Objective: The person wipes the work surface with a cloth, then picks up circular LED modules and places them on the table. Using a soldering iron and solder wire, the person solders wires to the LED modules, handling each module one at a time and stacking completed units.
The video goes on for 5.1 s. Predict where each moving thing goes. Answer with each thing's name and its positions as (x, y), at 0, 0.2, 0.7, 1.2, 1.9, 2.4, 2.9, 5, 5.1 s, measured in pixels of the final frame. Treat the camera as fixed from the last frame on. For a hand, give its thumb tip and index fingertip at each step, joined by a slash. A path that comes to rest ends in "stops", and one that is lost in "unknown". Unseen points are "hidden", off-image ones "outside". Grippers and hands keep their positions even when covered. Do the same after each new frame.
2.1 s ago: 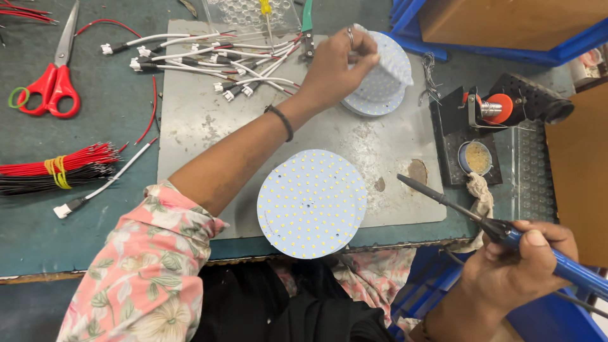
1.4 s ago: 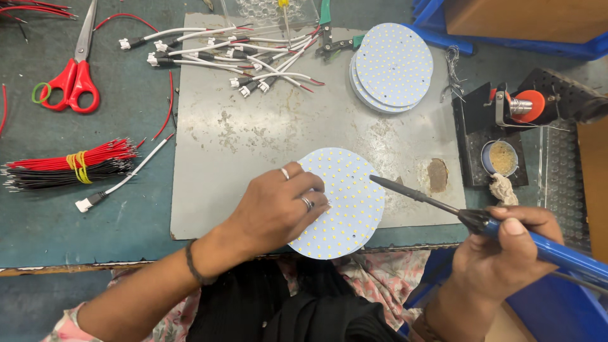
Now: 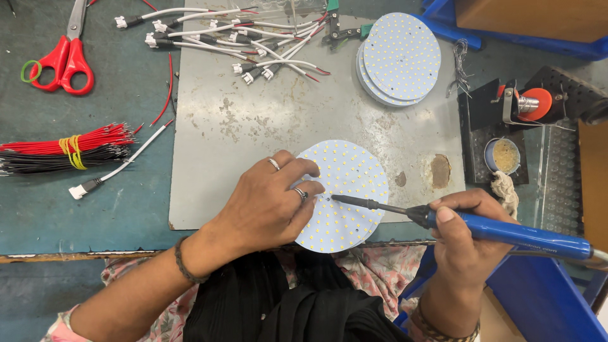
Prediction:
blue soldering iron: (447, 221) (446, 221) (461, 226) (448, 223) (461, 225) (475, 228) (555, 269) (576, 296) (573, 286)
left hand: (312, 199)/(316, 192) (310, 198)/(314, 193) (309, 199)/(312, 193) (307, 199)/(310, 193) (303, 197)/(306, 191) (289, 193)/(294, 182) (315, 143)/(290, 146) (472, 33)/(462, 32) (448, 52)/(440, 47)
right hand: (446, 208)/(442, 210) (446, 208)/(442, 210) (464, 211)/(455, 215) (445, 210)/(442, 211) (464, 213)/(457, 214) (490, 219)/(478, 218) (582, 282)/(559, 266) (596, 312)/(578, 293) (589, 309)/(577, 285)

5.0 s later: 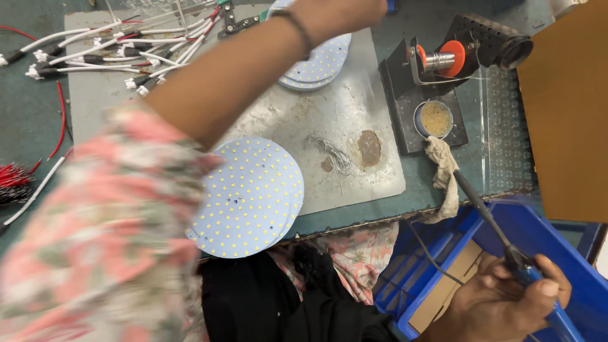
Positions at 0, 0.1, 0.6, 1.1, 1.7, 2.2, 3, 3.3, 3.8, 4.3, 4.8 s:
blue soldering iron: (525, 274) (516, 264) (357, 165) (255, 157) (249, 179) (260, 178) (260, 183) (266, 179) (267, 178) (246, 179) (259, 173)
bunch of solder wire strands: hidden hidden (222, 167) (166, 210) (165, 230) (144, 243) (163, 257) (143, 247) (125, 230) (136, 239) (131, 245)
left hand: (372, 9)/(364, 10) (342, 35)/(336, 32) (227, 177)/(226, 175) (187, 222)/(187, 218) (196, 226)/(214, 227) (155, 209)/(175, 214) (198, 241)/(205, 237) (175, 220)/(184, 224) (146, 215)/(142, 176) (156, 272)/(144, 220) (163, 252)/(160, 236)
right hand: (544, 290)/(530, 269) (530, 288)/(524, 262) (306, 202)/(352, 172) (212, 200)/(236, 167) (204, 223)/(237, 181) (217, 222)/(249, 182) (220, 226)/(249, 184) (225, 221)/(258, 176) (227, 222)/(261, 177) (214, 228)/(245, 179) (224, 221)/(266, 170)

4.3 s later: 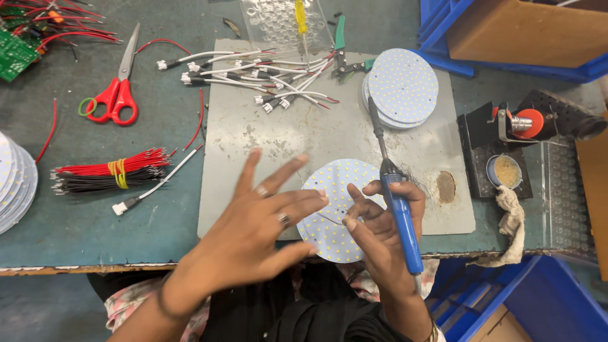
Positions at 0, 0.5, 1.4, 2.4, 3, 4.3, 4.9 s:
blue soldering iron: (391, 184) (401, 182) (411, 186) (418, 191) (489, 231) (451, 227) (455, 229)
bunch of solder wire strands: (318, 216) (304, 222) (314, 218) (293, 224) (311, 224) (313, 224) (305, 225)
left hand: (309, 249)/(317, 202) (312, 234)/(311, 220) (306, 224)/(304, 218) (296, 229)/(295, 225) (303, 240)/(304, 230) (296, 240)/(302, 229) (297, 238)/(296, 230)
right hand: (349, 222)/(393, 184) (359, 218)/(406, 180) (361, 217)/(412, 184) (368, 220)/(414, 198) (516, 251)/(499, 222) (449, 211)/(446, 216) (455, 216)/(452, 221)

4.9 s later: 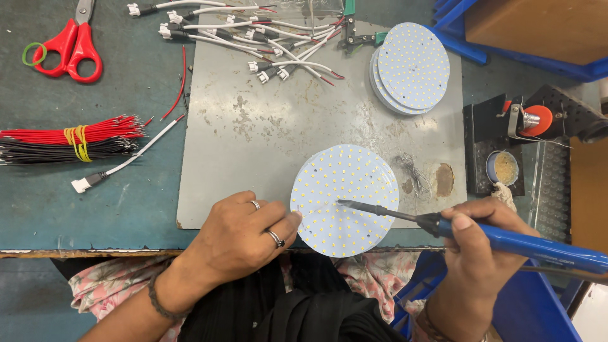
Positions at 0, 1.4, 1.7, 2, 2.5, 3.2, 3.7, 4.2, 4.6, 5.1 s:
blue soldering iron: (461, 229) (508, 233) (507, 238) (500, 238) (483, 220) (418, 199) (463, 222) (447, 195) (407, 197) (464, 228)
round white LED module: (344, 201) (319, 206) (328, 196) (339, 197) (337, 187) (342, 195) (409, 55) stops
stack of round LED modules: hidden (387, 198) (387, 198) (387, 198) (387, 198) (387, 198) (387, 198) (387, 198) (339, 207) (326, 214)
bunch of solder wire strands: (304, 215) (275, 245) (296, 219) (293, 197) (310, 185) (311, 186) (411, 6) (378, 75) (350, 135) (312, 214)
left hand: (294, 227)/(294, 220) (269, 245)/(267, 245) (282, 223)/(280, 223) (282, 204)/(285, 199) (299, 190)/(290, 184) (300, 190)/(305, 190) (397, 27)/(393, 28) (275, 112)/(274, 113) (299, 176)/(301, 177) (302, 222)/(299, 215)
right hand: (464, 216)/(457, 219) (540, 231)/(520, 232) (538, 237)/(517, 239) (526, 239)/(503, 237) (502, 238)/(488, 212) (356, 232)/(413, 203) (436, 239)/(460, 226) (431, 212)/(446, 196) (386, 213)/(403, 189) (448, 252)/(469, 228)

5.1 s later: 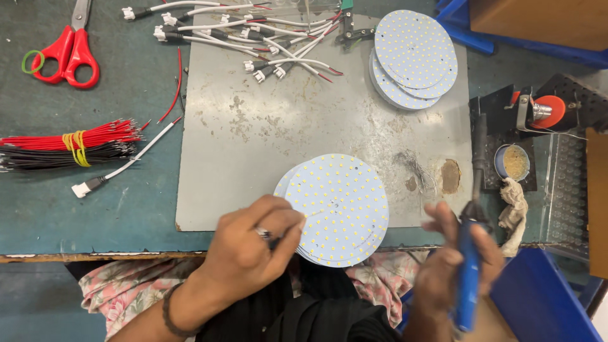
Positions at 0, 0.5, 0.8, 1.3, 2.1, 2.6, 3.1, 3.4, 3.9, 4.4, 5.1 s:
blue soldering iron: (471, 228) (480, 246) (461, 237) (468, 232) (401, 208) (394, 228) (433, 205) (450, 227) (451, 238) (447, 229) (448, 229)
bunch of solder wire strands: (309, 216) (311, 214) (311, 213) (314, 221) (319, 234) (316, 232) (310, 214) stops
left hand: (298, 225)/(296, 218) (299, 235)/(292, 228) (296, 236)/(291, 227) (294, 238)/(293, 226) (304, 242)/(302, 235) (304, 232)/(300, 233) (295, 236)/(295, 226) (296, 229)/(293, 221) (291, 232)/(289, 223) (292, 230)/(289, 222) (293, 226)/(288, 220)
right hand: (454, 254)/(477, 227) (509, 247)/(491, 240) (475, 229)/(466, 227) (487, 227)/(472, 219) (363, 229)/(397, 217) (343, 243)/(381, 243) (399, 223)/(429, 206) (459, 251)/(467, 217) (463, 230)/(451, 225) (452, 218)/(443, 213) (447, 221)/(439, 215)

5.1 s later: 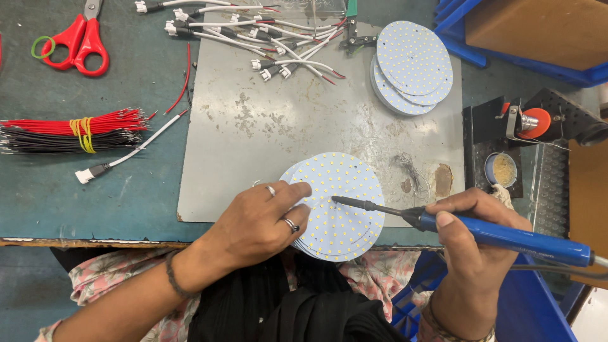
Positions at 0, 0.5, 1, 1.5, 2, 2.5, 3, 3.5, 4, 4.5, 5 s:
blue soldering iron: (448, 225) (457, 230) (455, 233) (451, 233) (463, 236) (474, 237) (506, 243) (522, 250) (479, 233) (448, 233) (446, 235)
round white LED module: (335, 201) (335, 201) (335, 201) (335, 201) (335, 201) (336, 203) (308, 150) (421, 61) (416, 63) stops
bunch of solder wire strands: (315, 204) (311, 209) (320, 216) (322, 212) (300, 211) (296, 185) (254, 98) (293, 154) (329, 205) (324, 207) (323, 208)
left hand: (300, 219)/(296, 213) (299, 225)/(296, 215) (305, 232)/(301, 225) (308, 229)/(303, 223) (286, 215)/(283, 208) (283, 183)/(296, 172) (254, 79)/(255, 83) (412, 29)/(404, 33) (317, 217)/(315, 210) (306, 231)/(312, 214) (309, 231)/(312, 215)
right hand: (447, 218)/(439, 213) (467, 220)/(456, 214) (464, 224)/(453, 221) (457, 222)/(447, 221) (477, 228)/(467, 221) (497, 229)/(493, 232) (541, 250)/(524, 251) (561, 257)/(534, 258) (508, 231)/(496, 232) (462, 228)/(449, 221) (452, 226)/(445, 222)

